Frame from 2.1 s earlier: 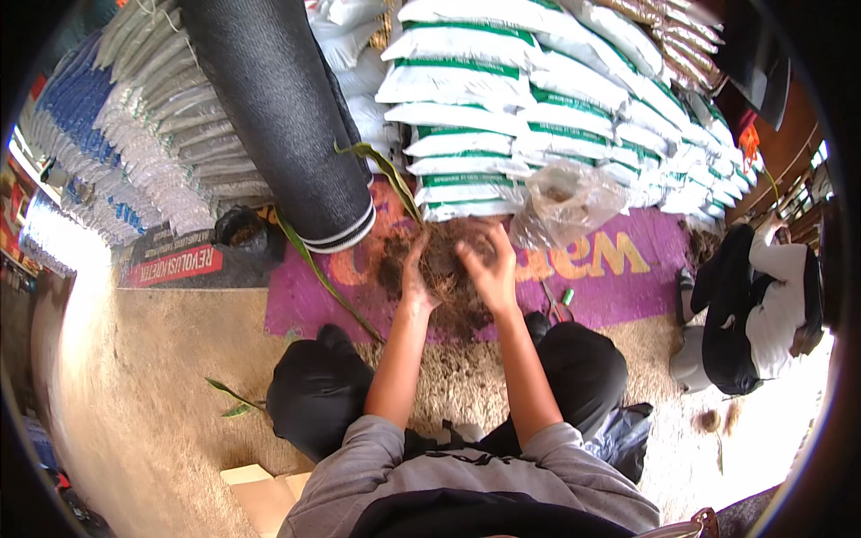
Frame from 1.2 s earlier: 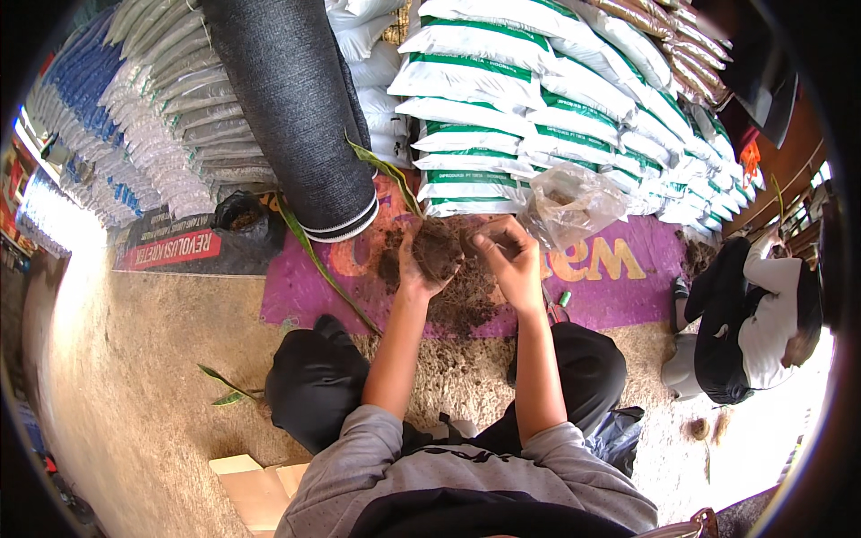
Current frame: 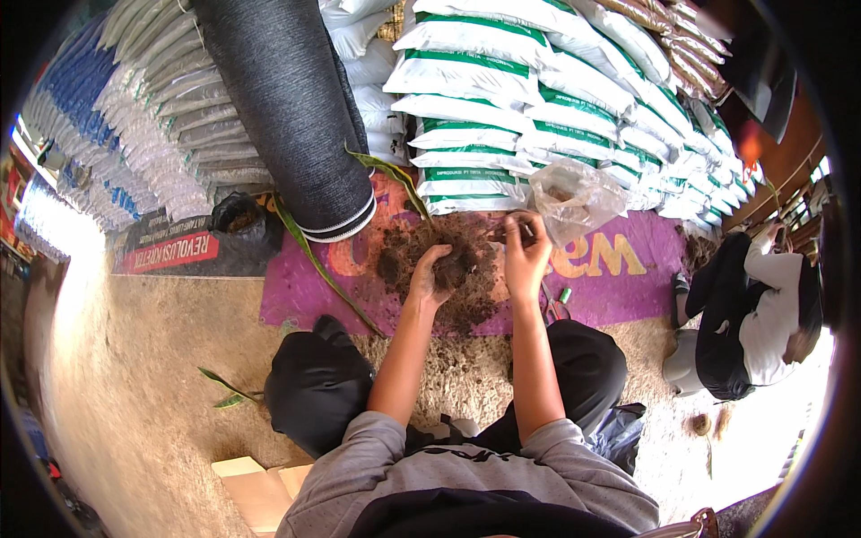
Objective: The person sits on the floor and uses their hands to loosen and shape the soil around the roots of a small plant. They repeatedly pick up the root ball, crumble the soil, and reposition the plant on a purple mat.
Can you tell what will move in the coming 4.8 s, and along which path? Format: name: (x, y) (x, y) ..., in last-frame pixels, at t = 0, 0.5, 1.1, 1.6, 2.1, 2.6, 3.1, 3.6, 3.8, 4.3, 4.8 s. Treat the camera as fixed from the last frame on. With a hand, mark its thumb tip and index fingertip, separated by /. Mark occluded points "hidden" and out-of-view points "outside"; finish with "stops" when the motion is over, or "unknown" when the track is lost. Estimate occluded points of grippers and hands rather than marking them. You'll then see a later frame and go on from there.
snake plant with soil root ball: (449, 264) (445, 266) (439, 265) (444, 261) (443, 250) (442, 264) (437, 266) (411, 249) (435, 267) (445, 292) (459, 282)
left hand: (442, 245)/(453, 241) (434, 243)/(448, 238) (436, 247)/(445, 243) (441, 245)/(457, 229) (423, 232)/(450, 219) (424, 236)/(441, 231) (429, 238)/(444, 226) (387, 226)/(404, 219) (418, 236)/(440, 222) (429, 268)/(446, 257) (425, 270)/(439, 254)
right hand: (509, 219)/(509, 220) (473, 248)/(478, 235) (490, 230)/(518, 196) (445, 261)/(451, 213) (461, 250)/(460, 217) (466, 238)/(476, 210) (448, 251)/(467, 209) (486, 222)/(491, 198) (435, 267)/(451, 228) (459, 288)/(467, 259) (459, 285)/(474, 261)

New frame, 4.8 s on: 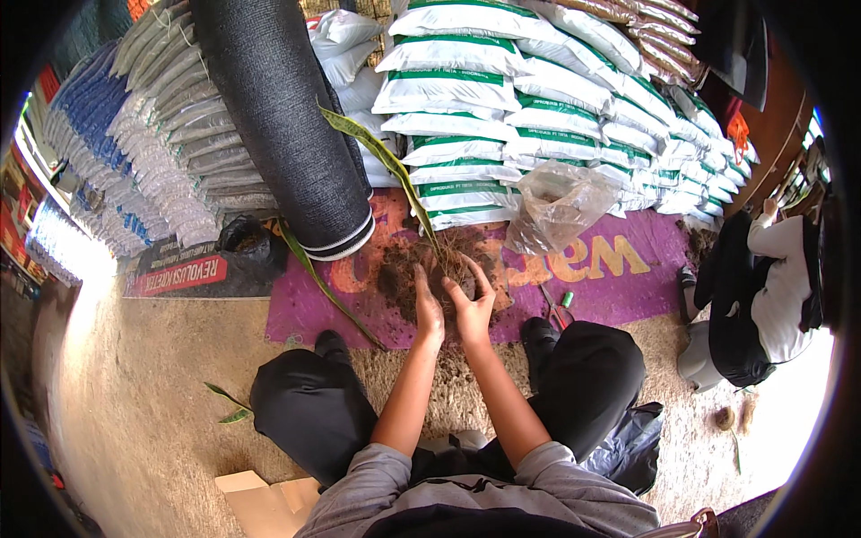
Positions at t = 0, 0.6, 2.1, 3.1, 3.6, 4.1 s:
snake plant with soil root ball: (448, 278) (435, 281) (446, 297) (426, 304) (428, 302) (436, 288)
left hand: (414, 268)/(430, 256) (413, 272)/(440, 262) (437, 277)/(452, 272) (414, 283)/(427, 275) (411, 288)/(429, 280) (395, 283)/(420, 268)
right hand: (447, 280)/(460, 256) (436, 298)/(447, 256) (462, 277)/(471, 239) (432, 302)/(440, 280) (436, 295)/(439, 272) (434, 286)/(448, 263)

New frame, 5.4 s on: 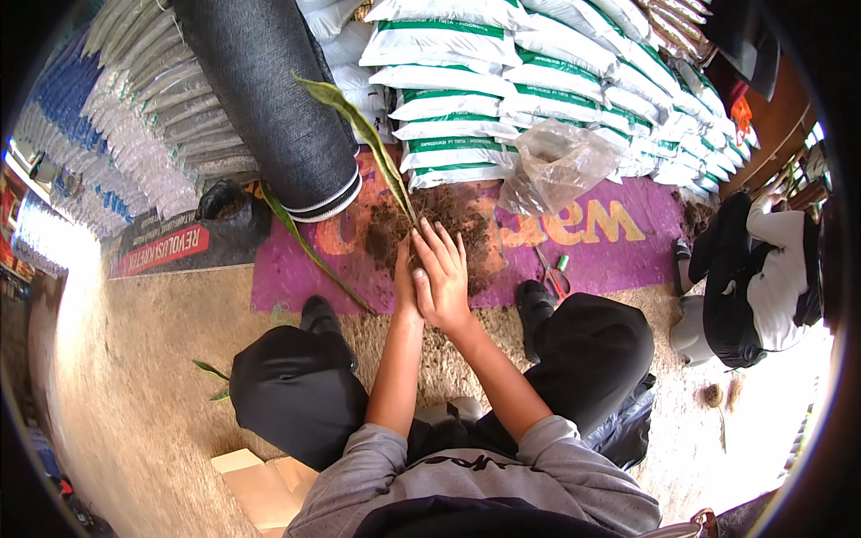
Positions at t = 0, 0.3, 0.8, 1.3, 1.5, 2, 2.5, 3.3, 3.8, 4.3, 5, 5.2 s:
snake plant with soil root ball: (417, 256) (420, 248) (437, 245) (419, 253) (420, 250) (420, 256) (431, 244) (429, 253) (428, 254) (399, 270) (389, 284) (391, 284)
left hand: (403, 237)/(426, 223) (394, 232)/(419, 224) (406, 230)/(430, 219) (399, 239)/(418, 229) (404, 240)/(417, 232) (410, 238)/(411, 228) (384, 253)/(414, 220) (402, 234)/(426, 221) (402, 230)/(419, 219) (385, 249)/(390, 243) (385, 264)/(372, 265) (384, 267)/(380, 267)
right hand: (416, 269)/(421, 229) (413, 254)/(430, 217) (428, 246)/(448, 218) (421, 252)/(437, 216) (429, 254)/(434, 222) (441, 249)/(438, 210) (421, 249)/(439, 218) (425, 251)/(436, 219) (425, 250)/(450, 211) (433, 265)/(440, 246) (471, 223)/(475, 216) (453, 226)/(453, 207)

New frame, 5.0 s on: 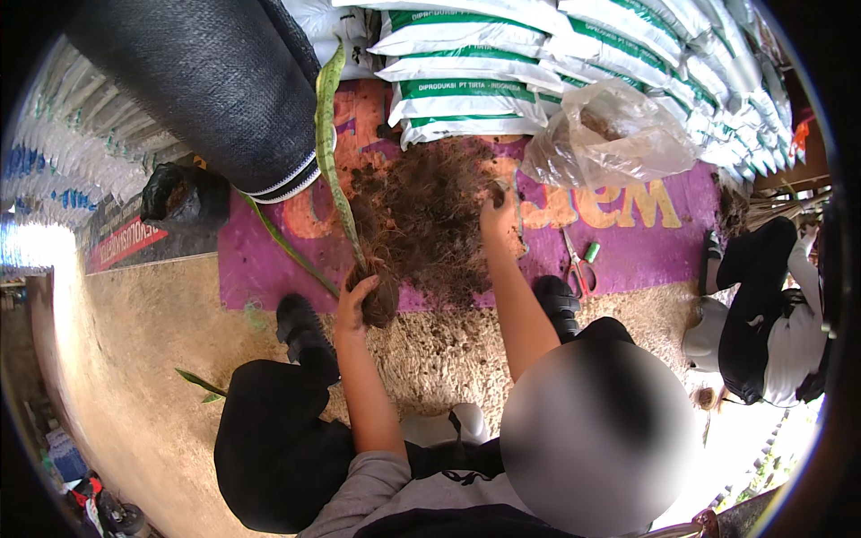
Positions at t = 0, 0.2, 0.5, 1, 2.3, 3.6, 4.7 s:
snake plant with soil root ball: (377, 295) (379, 293) (375, 292) (373, 296) (406, 282) (433, 284) (413, 290)
handful of dark fibrous soil: hidden hidden (451, 195) (461, 186) (475, 192) (482, 236) (439, 309)
left hand: (369, 276)/(355, 261) (369, 276)/(365, 263) (364, 275)/(367, 262) (362, 278)/(359, 266) (378, 259)/(391, 237) (422, 274)/(406, 253) (354, 287)/(367, 253)
right hand: (485, 197)/(490, 186) (460, 195)/(461, 170) (457, 201)/(456, 180) (458, 176)/(459, 152) (473, 189)/(492, 163) (482, 255)/(494, 207) (419, 354)/(432, 263)

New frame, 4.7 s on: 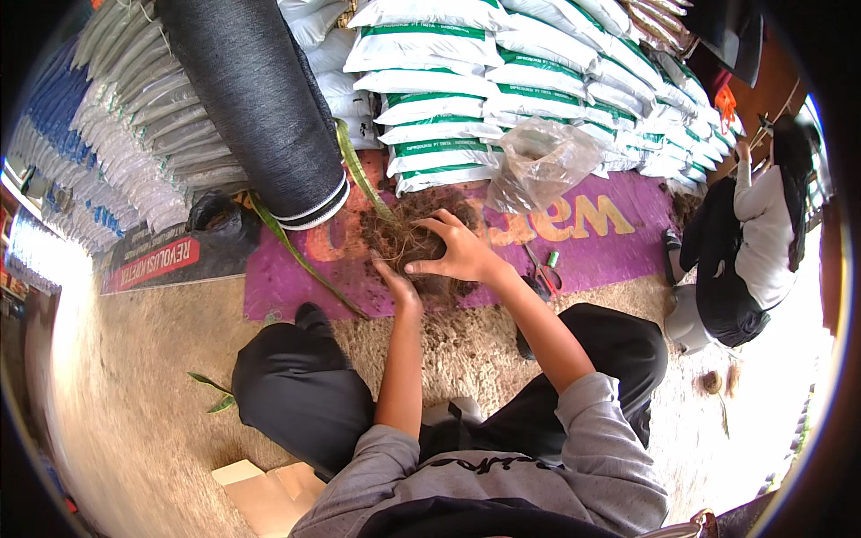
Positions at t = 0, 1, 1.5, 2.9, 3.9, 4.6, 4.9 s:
snake plant with soil root ball: (408, 250) (421, 252) (418, 253) (428, 256) (437, 265) (443, 268) (440, 261)
left hand: (368, 255)/(376, 246) (399, 249)/(407, 243) (405, 242)/(385, 253) (421, 243)/(421, 236) (418, 249)/(426, 244) (420, 243)/(413, 236) (397, 249)/(411, 234)
right hand: (412, 272)/(418, 220) (430, 275)/(420, 220) (424, 273)/(434, 233) (435, 233)/(432, 213) (456, 254)/(467, 229) (462, 245)/(452, 227) (445, 258)/(447, 235)

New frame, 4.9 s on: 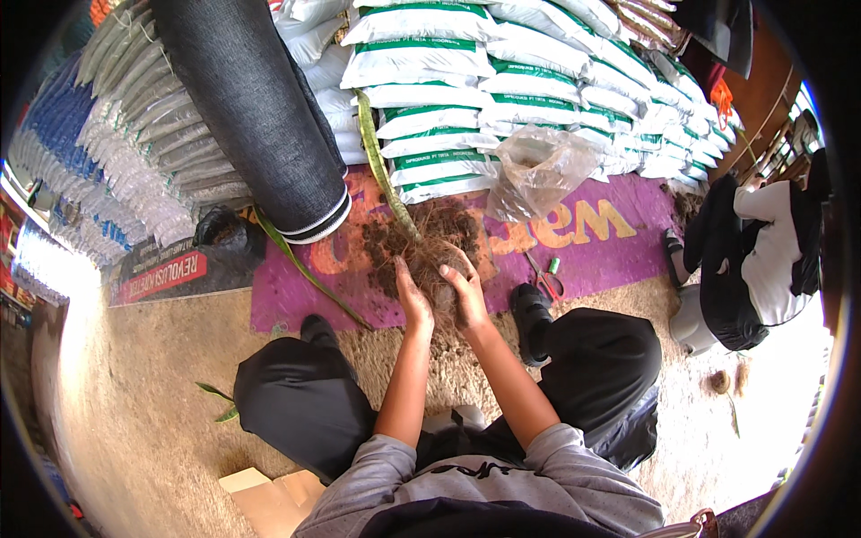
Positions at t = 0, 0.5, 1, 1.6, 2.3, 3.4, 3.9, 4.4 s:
snake plant with soil root ball: (437, 270) (442, 258) (421, 274) (418, 276) (419, 277) (409, 276) (419, 266) (415, 270)
left hand: (394, 260)/(409, 245) (411, 252)/(427, 241) (384, 256)/(414, 240) (378, 262)/(409, 241) (394, 263)/(415, 249) (379, 254)/(401, 246) (376, 247)/(404, 233) (387, 256)/(409, 247)
right hand: (440, 268)/(443, 245) (436, 267)/(455, 236) (455, 270)/(455, 225) (435, 263)/(437, 230) (406, 291)/(433, 249) (435, 270)/(433, 255) (418, 283)/(440, 243) (407, 289)/(417, 246)

